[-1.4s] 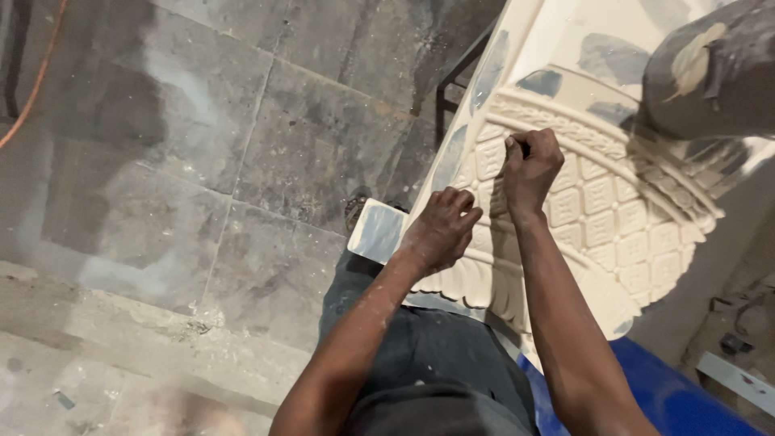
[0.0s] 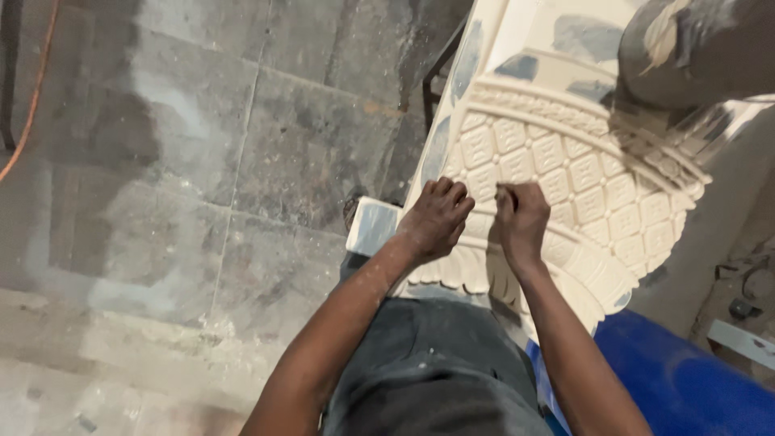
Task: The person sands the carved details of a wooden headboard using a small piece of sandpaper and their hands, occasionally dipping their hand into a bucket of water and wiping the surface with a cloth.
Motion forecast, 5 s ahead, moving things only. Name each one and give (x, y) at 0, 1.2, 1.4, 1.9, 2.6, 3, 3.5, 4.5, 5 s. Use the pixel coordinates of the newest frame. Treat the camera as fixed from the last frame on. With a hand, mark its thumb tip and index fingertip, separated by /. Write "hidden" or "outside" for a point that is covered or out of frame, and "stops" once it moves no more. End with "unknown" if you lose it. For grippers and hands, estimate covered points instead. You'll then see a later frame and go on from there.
small folded piece of sandpaper: (501, 189) (502, 204) (506, 205) (466, 164) (460, 183) (461, 187) (462, 199) (467, 197) (474, 199)
left hand: (459, 227)/(464, 212) (456, 228)/(461, 213) (456, 227)/(462, 214) (443, 228)/(451, 210) (438, 231)/(447, 208) (435, 229)/(447, 207) (434, 227)/(446, 206) (434, 229)/(445, 209) (432, 220)/(439, 199)
right hand: (501, 189)/(500, 183) (505, 208)/(508, 203) (503, 210)/(506, 206) (467, 168)/(473, 165) (460, 175)/(464, 175) (461, 184)/(465, 184) (465, 194)/(468, 191) (466, 194)/(473, 197) (469, 199)/(474, 191)

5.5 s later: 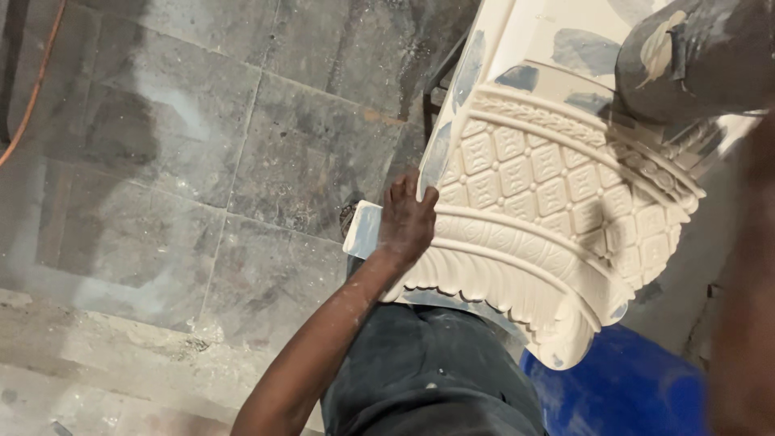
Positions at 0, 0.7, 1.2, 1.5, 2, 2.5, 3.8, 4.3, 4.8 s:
small folded piece of sandpaper: hidden hidden (474, 178) (479, 175) (446, 191) (461, 184) (465, 138) (486, 131) (497, 118)
left hand: (430, 210)/(432, 190) (429, 200)/(427, 186) stops
right hand: (660, 109)/(652, 95) (607, 106)/(598, 88) (494, 179)/(484, 165) (484, 190)/(471, 175) (460, 193)/(451, 182) (465, 192)/(459, 183) (472, 145)/(468, 140) (484, 143)/(479, 137) (499, 125)/(491, 120)

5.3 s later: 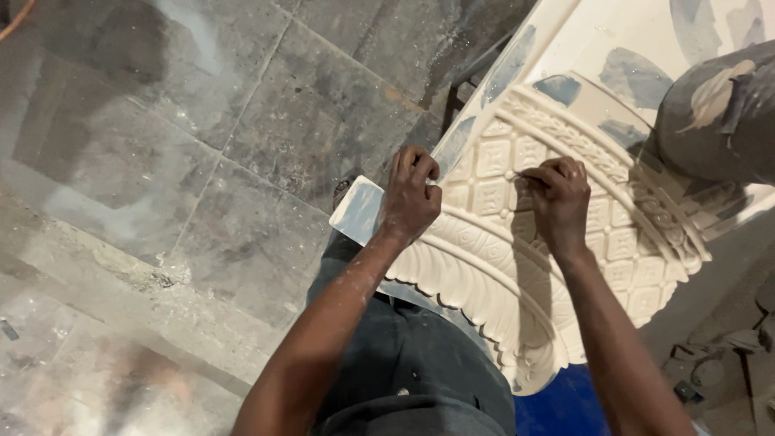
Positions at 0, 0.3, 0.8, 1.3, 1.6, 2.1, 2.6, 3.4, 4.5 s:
small folded piece of sandpaper: (521, 176) (476, 187) (505, 178) (499, 173) (498, 178) (542, 155) (509, 179) (513, 173) (572, 173)
right hand: (524, 182)/(523, 173) (482, 192)/(480, 182) (504, 186)/(500, 179) (501, 180)/(502, 174) (492, 184)/(494, 178) (539, 163)/(539, 158) (520, 179)/(521, 171) (518, 178)/(520, 171) (567, 172)/(571, 167)

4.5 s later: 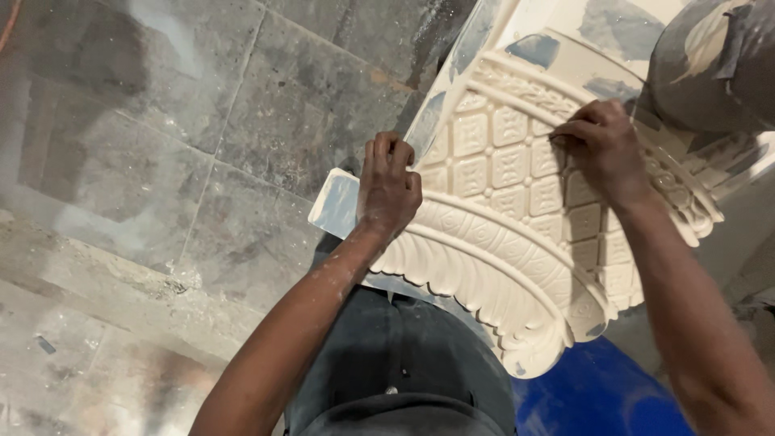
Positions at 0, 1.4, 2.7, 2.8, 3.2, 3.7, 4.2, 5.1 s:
small folded piece of sandpaper: (556, 138) (510, 163) (527, 150) (519, 162) (505, 194) (500, 189) (537, 178) (567, 162)
right hand: (551, 137)/(554, 131) (524, 164)/(517, 157) (513, 175)/(506, 168) (524, 161)/(526, 156) (510, 197)/(505, 185) (511, 187)/(508, 182) (542, 181)/(542, 175) (563, 163)/(570, 165)

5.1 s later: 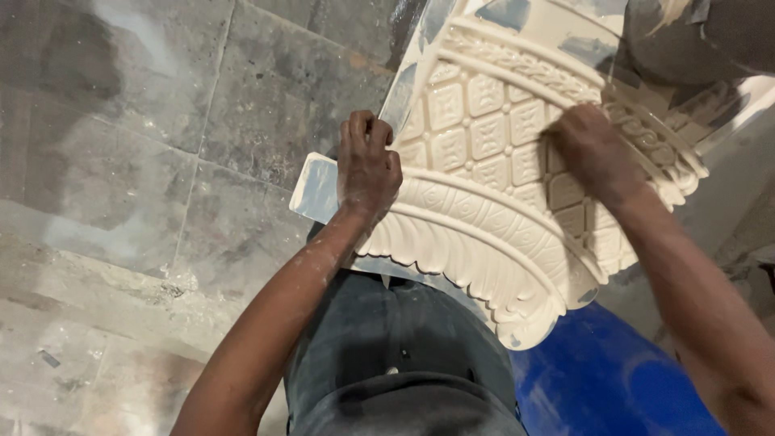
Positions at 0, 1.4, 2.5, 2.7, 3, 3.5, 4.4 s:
small folded piece of sandpaper: (546, 134) (551, 141) (514, 193) (517, 193) (511, 197) (513, 188) (581, 170)
right hand: (543, 137)/(550, 138) (562, 141)/(564, 136) (527, 195)/(526, 188) (527, 195)/(524, 188) (517, 201)/(519, 193) (516, 194)/(517, 188) (577, 174)/(577, 171)

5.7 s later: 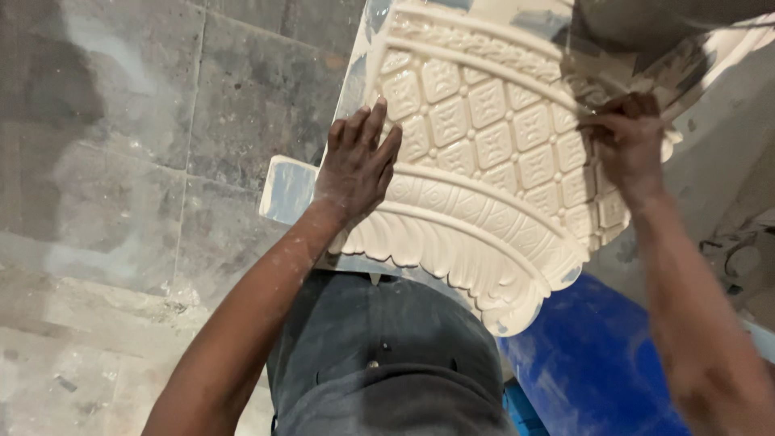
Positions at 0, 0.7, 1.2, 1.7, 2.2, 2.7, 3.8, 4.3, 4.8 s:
small folded piece of sandpaper: (582, 124) (583, 124) (547, 190) (525, 187) (528, 195) (526, 192) (589, 163) (563, 165) (616, 153)
left hand: (391, 161)/(399, 125) (391, 162)/(399, 126) (392, 160)/(399, 123) (390, 158)/(399, 118) (391, 157)/(400, 124) (389, 158)/(397, 124) (429, 160)/(434, 130) (451, 170)/(464, 135) (452, 169)/(467, 133)
right hand: (582, 130)/(580, 124) (589, 128)/(589, 123) (548, 190)/(547, 181) (532, 191)/(532, 183) (534, 206)/(534, 197) (532, 193)/(532, 186) (590, 171)/(585, 166) (576, 165)/(572, 157) (620, 156)/(623, 151)

